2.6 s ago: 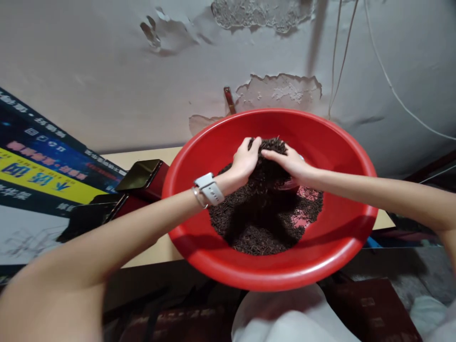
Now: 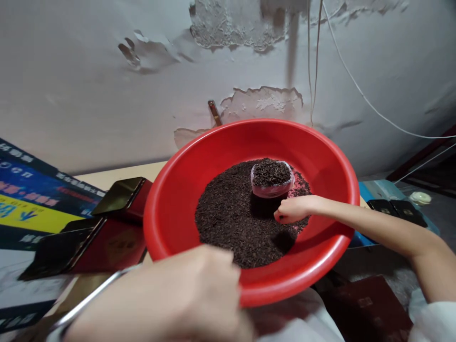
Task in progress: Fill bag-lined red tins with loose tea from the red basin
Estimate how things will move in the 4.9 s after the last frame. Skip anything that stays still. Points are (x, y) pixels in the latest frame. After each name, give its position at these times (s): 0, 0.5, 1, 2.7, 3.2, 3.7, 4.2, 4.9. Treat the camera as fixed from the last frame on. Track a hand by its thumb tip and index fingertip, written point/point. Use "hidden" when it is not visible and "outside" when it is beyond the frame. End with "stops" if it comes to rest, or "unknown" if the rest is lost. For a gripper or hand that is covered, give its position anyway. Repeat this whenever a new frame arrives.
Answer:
clear plastic liner bag: (271, 185) (271, 185) (271, 185) (270, 168) (271, 161) (276, 162) (275, 155) (279, 158)
right hand: (282, 220)/(282, 225) (261, 180)/(253, 175) (265, 175)/(255, 165) (284, 157)/(288, 159) (288, 150)/(289, 151) (291, 156)/(292, 151) (298, 152)/(297, 144) (295, 160)/(292, 146)

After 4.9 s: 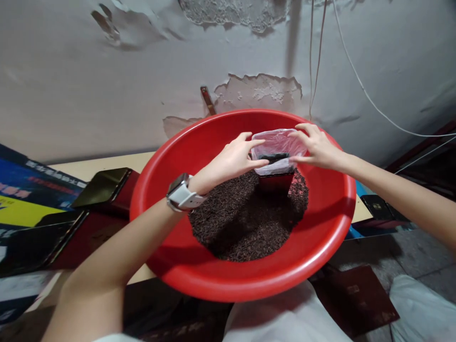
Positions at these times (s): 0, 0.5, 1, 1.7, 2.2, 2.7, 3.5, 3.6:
red rectangular tea tin: (275, 181) (275, 181) (275, 181) (270, 182) (274, 181) (273, 186) (284, 188) (284, 189)
clear plastic liner bag: (276, 151) (277, 152) (267, 164) (275, 161) (281, 167) (281, 165) hidden hidden
left hand: (266, 163)/(267, 141) (252, 179)/(257, 157) (275, 169)/(274, 159) (273, 164)/(267, 157) (279, 163)/(277, 161) (289, 174)/(287, 160) (289, 164)/(287, 167) (289, 165)/(287, 166)
right hand: (293, 153)/(290, 139) (309, 169)/(301, 169) (266, 172)/(263, 151) (278, 153)/(276, 150) (281, 162)/(266, 162) (288, 160)/(286, 162) unknown

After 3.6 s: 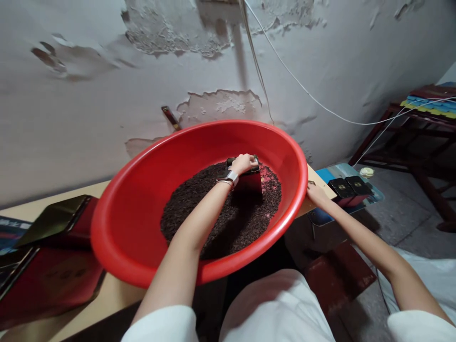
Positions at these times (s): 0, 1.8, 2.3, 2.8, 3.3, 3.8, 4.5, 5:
red rectangular tea tin: (247, 183) (246, 181) (239, 181) (393, 101) (345, 225) hidden hidden hidden
red rectangular tea tin: (46, 283) (46, 283) (46, 283) (46, 283) (46, 283) (46, 283) (46, 283) (22, 288)
black tin lid with gold emblem: hidden (246, 166) (237, 165) (436, 80) (355, 215) hidden hidden hidden
right hand: (307, 192)/(304, 188) (252, 149)/(255, 155) (248, 175)/(242, 151) (397, 120)/outside (347, 224)/(373, 218) unknown

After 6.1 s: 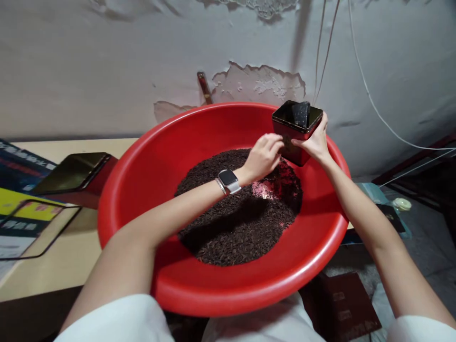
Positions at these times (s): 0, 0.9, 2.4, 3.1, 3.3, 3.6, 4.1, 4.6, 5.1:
red rectangular tea tin: (297, 136) (285, 162) (283, 156) (270, 178) (269, 178) (272, 179) (274, 170) (273, 180) (272, 185)
clear plastic liner bag: hidden hidden hidden hidden hidden hidden (277, 158) (277, 158) (274, 177)
black tin lid with gold emblem: (297, 115) (291, 149) (289, 140) (273, 162) (270, 162) (276, 162) (379, 153) (357, 208) hidden
left hand: (278, 152)/(284, 143) (242, 175)/(249, 158) (229, 161)/(233, 145) (251, 180)/(253, 170) (257, 176)/(258, 169) (261, 177)/(261, 170) (270, 169)/(270, 167) (267, 181)/(272, 178) (271, 174)/(274, 177)
right hand: (290, 139)/(319, 109) (280, 167)/(304, 155) (282, 159)/(305, 138) (277, 167)/(277, 148) (275, 162)/(272, 156) (285, 158)/(288, 153) (401, 166)/(422, 166) (355, 211)/(360, 209) (334, 217)/(331, 208)

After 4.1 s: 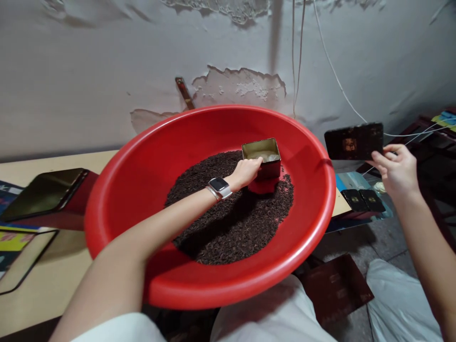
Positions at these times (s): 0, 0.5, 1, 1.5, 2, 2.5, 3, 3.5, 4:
red rectangular tea tin: (262, 168) (263, 178) (262, 183) (262, 185) stops
clear plastic liner bag: (265, 157) (265, 157) (263, 175) (265, 173) (267, 171) (262, 159) (262, 162) (261, 161) (260, 171)
black tin lid with gold emblem: (353, 143) (342, 194) hidden hidden hidden hidden hidden hidden hidden
left hand: (259, 168)/(259, 165) (257, 179)/(262, 176) (261, 172)/(264, 174) unknown
right hand: (370, 152)/(387, 150) (340, 197)/(345, 195) (323, 205)/(320, 198) (326, 161)/(319, 156) (269, 165)/(268, 168) (275, 145)/(271, 148) (282, 163)/(279, 159) (279, 172)/(275, 159) (272, 184)/(267, 161)

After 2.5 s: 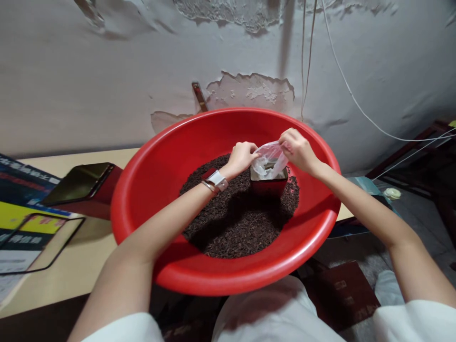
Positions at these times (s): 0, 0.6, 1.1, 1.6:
clear plastic liner bag: (269, 160) (270, 162) (268, 161) (267, 171)
left hand: (259, 153)/(258, 153) (256, 168)/(262, 159) (260, 169)/(258, 157) (259, 187)/(262, 160)
right hand: (282, 145)/(279, 149) (289, 163)/(286, 160) (286, 172)/(282, 159) (278, 184)/(274, 161)

